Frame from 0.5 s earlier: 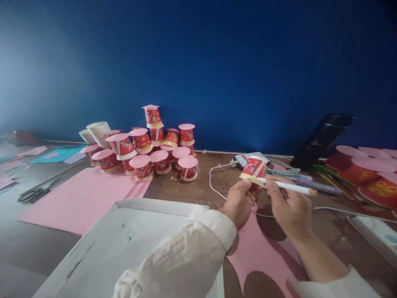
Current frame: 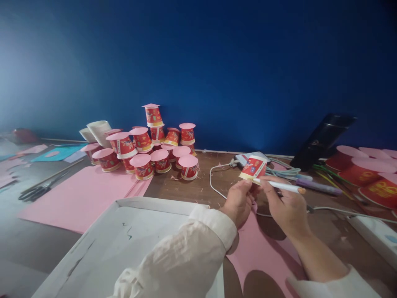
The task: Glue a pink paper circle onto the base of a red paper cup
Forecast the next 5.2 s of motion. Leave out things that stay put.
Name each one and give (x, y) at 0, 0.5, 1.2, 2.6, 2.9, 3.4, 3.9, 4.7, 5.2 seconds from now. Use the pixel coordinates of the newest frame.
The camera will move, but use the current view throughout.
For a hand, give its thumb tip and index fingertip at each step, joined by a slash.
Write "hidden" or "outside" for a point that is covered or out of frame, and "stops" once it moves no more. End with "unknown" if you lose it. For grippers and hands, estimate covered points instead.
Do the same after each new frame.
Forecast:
red paper cup with white base: (254, 169) (255, 169) (253, 168) (252, 168) (261, 170) (269, 174) (273, 178) (277, 180) (273, 181)
white marker with orange end: (281, 185) (283, 185) (278, 186) (291, 186) (297, 184) (304, 187) (298, 171) stops
left hand: (254, 177)/(254, 180) (251, 177)/(253, 178) (249, 178)/(251, 178) (252, 176)/(254, 178) (263, 179)/(263, 181) (271, 184)/(271, 190) (276, 196)/(277, 211) (273, 186)/(274, 193) (281, 195)/(274, 206)
right hand: (264, 181)/(260, 179) (267, 180)/(263, 179) (263, 181)/(259, 179) (274, 177)/(269, 173) (284, 171)/(284, 168) (290, 168)/(281, 166) (293, 169)/(280, 168) (293, 171)/(281, 169) (292, 170)/(284, 167)

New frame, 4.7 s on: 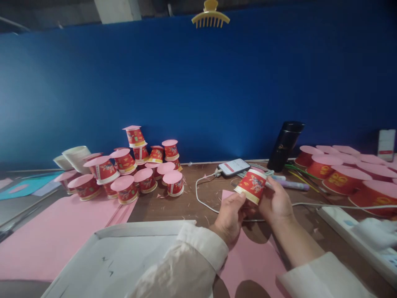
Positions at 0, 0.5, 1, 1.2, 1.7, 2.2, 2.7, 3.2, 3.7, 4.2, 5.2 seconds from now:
left hand: (247, 192)/(251, 197) (256, 199)/(254, 209) (253, 206)/(250, 217) (253, 207)/(252, 217) (255, 202)/(254, 211) (255, 208)/(252, 219) (256, 209)/(259, 217) (257, 209)/(258, 218) (255, 205)/(256, 212) (257, 215)/(258, 216) (259, 204)/(254, 217)

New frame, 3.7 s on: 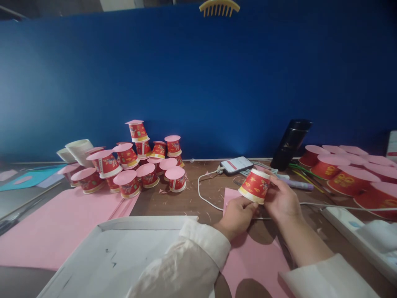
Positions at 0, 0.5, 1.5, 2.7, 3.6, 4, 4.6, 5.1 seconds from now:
red paper cup with white base: (255, 186) (256, 189) (255, 185) (255, 183) (250, 185) (252, 185) (248, 182) (247, 183)
white marker with orange end: (273, 172) (273, 173) (273, 173) (272, 173) (275, 185) (274, 180) (273, 180) (273, 183)
left hand: (258, 203)/(258, 211) (260, 213)/(260, 214) (262, 203)/(257, 216) (247, 187)/(249, 191) (261, 203)/(258, 193) (249, 192)/(249, 184) (251, 197)/(249, 185) (248, 196)/(247, 184)
right hand: (268, 175)/(264, 169) (270, 178)/(266, 172) (267, 173)/(263, 169) (265, 172)/(262, 171) (258, 174)/(258, 173) (262, 172)/(259, 171) (260, 173)/(258, 173) (258, 173)/(255, 170)

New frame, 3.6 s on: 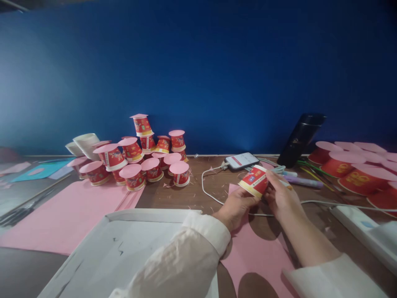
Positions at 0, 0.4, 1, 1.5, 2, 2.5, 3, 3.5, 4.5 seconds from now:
red paper cup with white base: (256, 181) (257, 181) (254, 178) (253, 179) (243, 168) (235, 167) (228, 171) (224, 174) (224, 172)
white marker with orange end: (283, 181) (282, 177) (281, 177) (280, 179) (288, 181) (296, 178) (330, 182) (329, 183) (317, 182)
left hand: (267, 200)/(264, 189) (254, 188)/(255, 180) (257, 193)/(255, 181) (253, 192)/(253, 180) (239, 178)/(237, 175) (234, 177)/(232, 174) (228, 179)/(224, 175) (231, 185)/(224, 178) (216, 170)/(224, 160)
right hand: (265, 170)/(264, 170) (269, 168)/(265, 167) (267, 169)/(264, 169) (265, 169)/(261, 166) (271, 169)/(275, 168) (280, 171)/(290, 166) (309, 174)/(322, 171) (311, 179)/(323, 172) (303, 177)/(310, 168)

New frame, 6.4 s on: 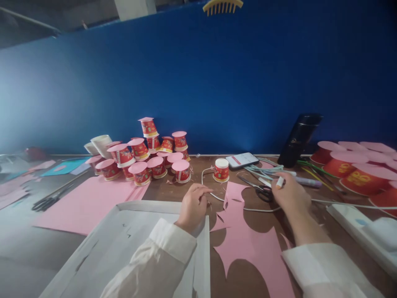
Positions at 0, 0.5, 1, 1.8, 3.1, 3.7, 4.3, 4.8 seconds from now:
white marker with orange end: (280, 181) (276, 181) (271, 181) (269, 184) hidden (313, 184) (308, 183) (305, 182)
left hand: (201, 196)/(212, 192) (201, 197)/(211, 193) (201, 197)/(211, 193) (201, 198)/(211, 195) (178, 219)/(179, 224) (248, 235)/(246, 215) (250, 251)/(239, 224) (224, 174)/(213, 151)

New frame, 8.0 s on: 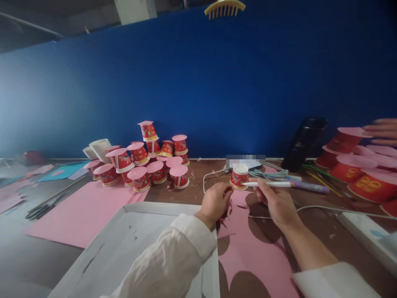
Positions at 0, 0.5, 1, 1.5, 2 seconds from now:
white marker with orange end: (270, 184) (282, 183) (284, 181) stops
small orange marker cap: (230, 189) hidden hidden hidden (205, 184)
left hand: (231, 192)/(234, 189) (224, 185)/(225, 180) (206, 180)/(207, 181) (205, 181)/(205, 181) (245, 224)/(247, 228)
right hand: (256, 179)/(249, 180) (267, 173)/(262, 178) (269, 172)/(265, 175) (268, 171)/(265, 172) (270, 171)/(265, 171)

